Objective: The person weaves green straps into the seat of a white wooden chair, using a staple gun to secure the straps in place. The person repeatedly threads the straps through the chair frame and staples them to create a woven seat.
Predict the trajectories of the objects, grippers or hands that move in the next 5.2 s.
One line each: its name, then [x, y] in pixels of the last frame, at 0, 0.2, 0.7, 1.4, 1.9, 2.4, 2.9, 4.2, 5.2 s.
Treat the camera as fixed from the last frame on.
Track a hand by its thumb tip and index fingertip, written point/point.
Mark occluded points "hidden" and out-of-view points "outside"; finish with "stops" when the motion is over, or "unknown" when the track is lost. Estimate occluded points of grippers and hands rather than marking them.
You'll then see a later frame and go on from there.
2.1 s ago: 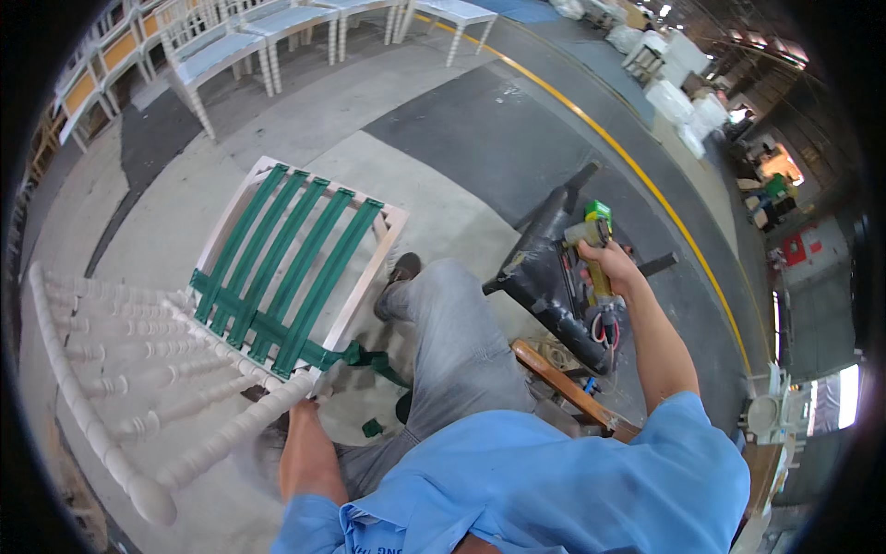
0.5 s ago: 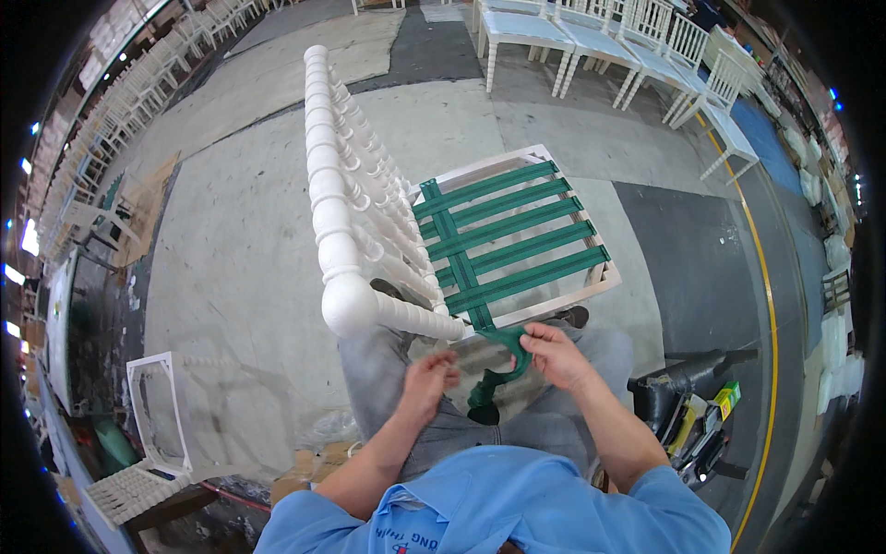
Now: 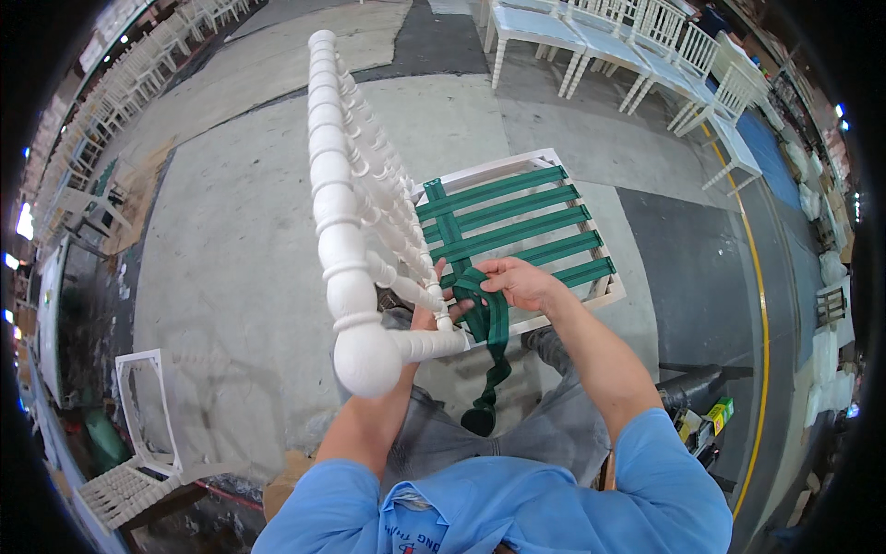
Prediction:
yellow pneumatic staple gun: [688, 428] [688, 428] [688, 428] [688, 428] [687, 428] [532, 358] hidden [688, 448] [678, 433]
long green webbing strap: [478, 288] [505, 306] [508, 278] [515, 277] [511, 277] [507, 273] [528, 280] [476, 333] [480, 351]
left hand: [470, 308]/[451, 268] [465, 304]/[462, 293] [472, 307]/[458, 305] [467, 293]/[456, 292] [472, 299]/[459, 297] [480, 299]/[466, 299] [454, 280]/[460, 253] [457, 311]/[467, 296] [435, 339]/[420, 327]
right hand: [482, 286]/[466, 277] [533, 310]/[516, 295] [525, 268]/[519, 250] [673, 447]/[678, 452] [679, 418]/[689, 404] [511, 345]/[517, 345] [497, 336]/[506, 335] [703, 424]/[693, 426] [653, 497]/[665, 487]

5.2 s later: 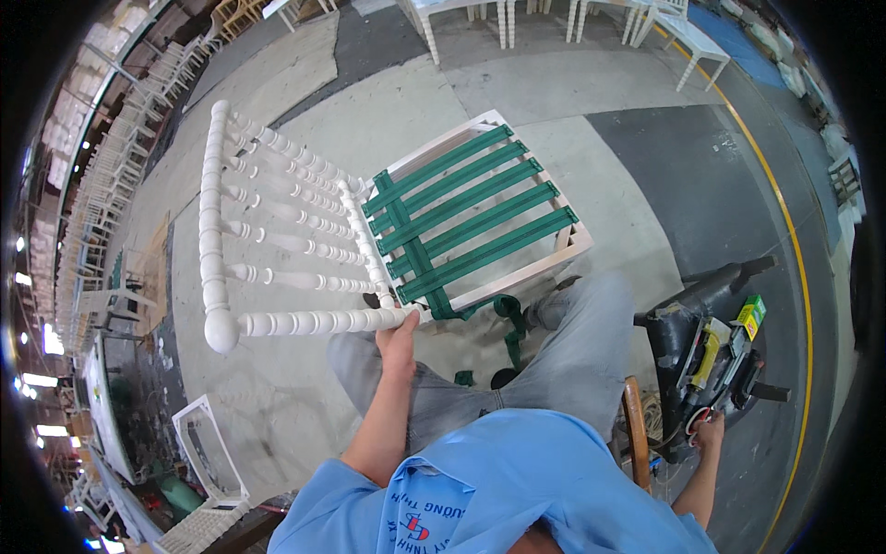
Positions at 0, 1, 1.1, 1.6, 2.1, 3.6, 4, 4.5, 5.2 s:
red-handled scissors: [702, 415] [528, 286] [522, 287] [486, 294] [478, 296] [705, 414] [697, 418] stops
long green webbing strap: [464, 312] [458, 315] [455, 317] [429, 315] [426, 313] [486, 314] [443, 300] [444, 324] [512, 312]
left hand: [415, 312]/[403, 305] [458, 312]/[447, 313] [460, 323]/[451, 324] [412, 313]/[419, 306] [410, 318]/[415, 308] [479, 340]/[471, 324] [453, 312]/[459, 304] [432, 290]/[446, 284] [500, 297]/[510, 291]
right hand: [698, 424]/[710, 411] [520, 307]/[526, 269] [515, 309]/[518, 273] [495, 306]/[487, 287] [482, 304]/[470, 294] [696, 418]/[714, 412] [662, 343]/[672, 329] [466, 386]/[462, 374] [541, 268]/[539, 267]

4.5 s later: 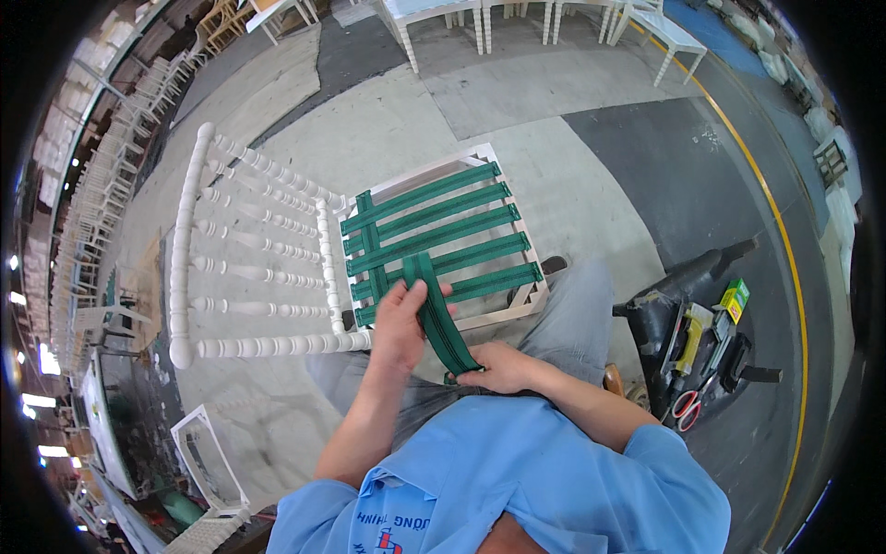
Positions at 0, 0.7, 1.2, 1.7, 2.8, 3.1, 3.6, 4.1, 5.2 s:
long green webbing strap: [433, 316] [502, 310] [513, 302] [501, 266] [492, 256] [491, 245] [495, 244] [495, 231] [497, 243]
left hand: [421, 286]/[434, 280] [488, 293]/[498, 287] [516, 321]/[518, 302] [490, 250]/[494, 244] [471, 204]/[473, 199] [454, 188]/[457, 188] [464, 198]/[474, 198] [525, 293]/[532, 298] [466, 171]/[462, 169]
right hand: [459, 379]/[455, 368] [526, 262]/[524, 262] [502, 271]/[507, 274] [504, 229]/[505, 229] [494, 178]/[495, 177] [484, 169]/[486, 171] [480, 170]/[480, 167] stops

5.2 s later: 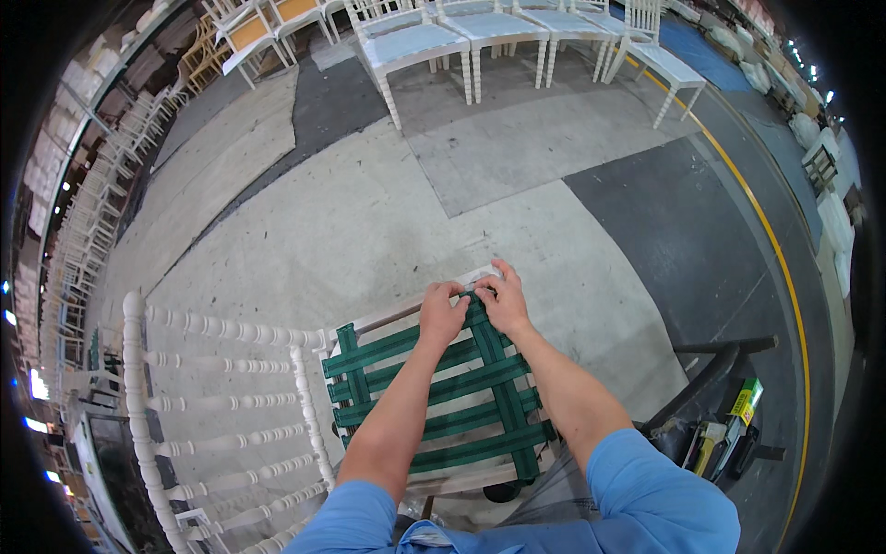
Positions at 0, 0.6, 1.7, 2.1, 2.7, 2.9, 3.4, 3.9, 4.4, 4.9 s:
yellow pneumatic staple gun: [706, 446] [706, 446] [709, 445] [670, 384] [501, 288] [499, 287] [491, 290] [493, 289] [519, 293] [604, 384]
left hand: [463, 291]/[457, 286] [469, 290]/[462, 272] [475, 297]/[465, 271] [477, 298]/[468, 272] [482, 298]/[472, 272] [480, 298]/[470, 275] [475, 302]/[469, 288] [472, 300]/[468, 287] [469, 295]/[460, 273] [547, 406]/[581, 396]
right hand: [479, 291]/[477, 286] [474, 275]/[478, 271] [697, 451]/[708, 436] [663, 362]/[665, 355] [471, 270]/[483, 276] [470, 272]/[483, 278] [461, 276]/[473, 282] [465, 277]/[478, 284] [490, 275]/[504, 281] [627, 355]/[603, 367]

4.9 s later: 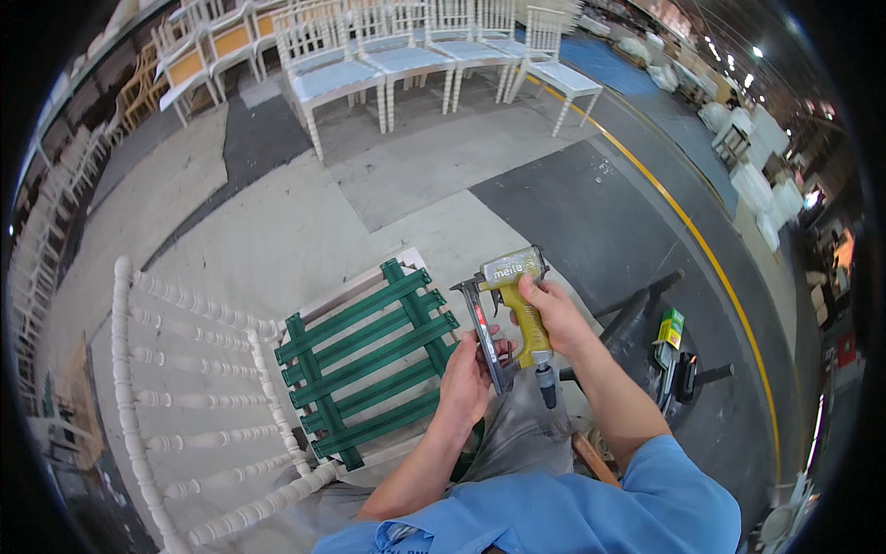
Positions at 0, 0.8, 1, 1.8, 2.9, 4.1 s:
yellow pneumatic staple gun: [512, 307] [555, 373] [567, 378] [518, 374] [526, 372] [552, 372]
strip of metal staples: hidden hidden [698, 378] [610, 360] hidden hidden
left hand: [470, 333]/[498, 327] [543, 373]/[564, 381] [545, 389]/[550, 371] [527, 377]/[522, 366] [536, 407]/[531, 377] [535, 393]/[526, 374]
right hand: [521, 275]/[510, 299] [556, 324]/[526, 353] [562, 346]/[543, 361] [609, 387]/[609, 383] [526, 321]/[503, 349] [553, 364]/[541, 357]

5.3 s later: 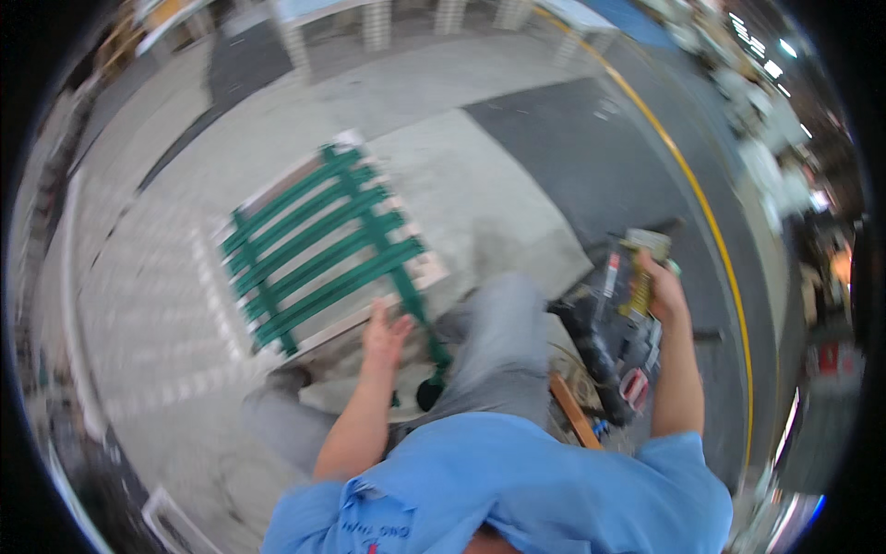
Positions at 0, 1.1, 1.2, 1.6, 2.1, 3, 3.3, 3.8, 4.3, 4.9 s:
yellow pneumatic staple gun: [634, 281] [631, 305] [631, 305] [631, 305] [631, 305] [631, 305] [636, 316] [469, 288] [436, 294] [428, 299]
long green webbing strap: [381, 242] [391, 269] [389, 261] [385, 243] [382, 246] [357, 245] [357, 243] [384, 220] [390, 214] [389, 212]
left hand: [376, 297]/[387, 302] [452, 362]/[448, 368] [446, 356]/[440, 360] [410, 314]/[435, 313] [403, 304]/[417, 299] [392, 279]/[406, 272] [390, 273]/[403, 264] [414, 272]/[425, 272] [412, 271]/[426, 271] [411, 276]/[419, 279]
right hand: [641, 245]/[637, 255] [410, 296]/[411, 310] [412, 300]/[417, 304] [433, 332]/[438, 326] [425, 319]/[422, 307] [639, 312]/[648, 310] [636, 322]/[645, 313] [462, 287]/[472, 288] [423, 295]/[439, 298] [415, 300]/[431, 307]

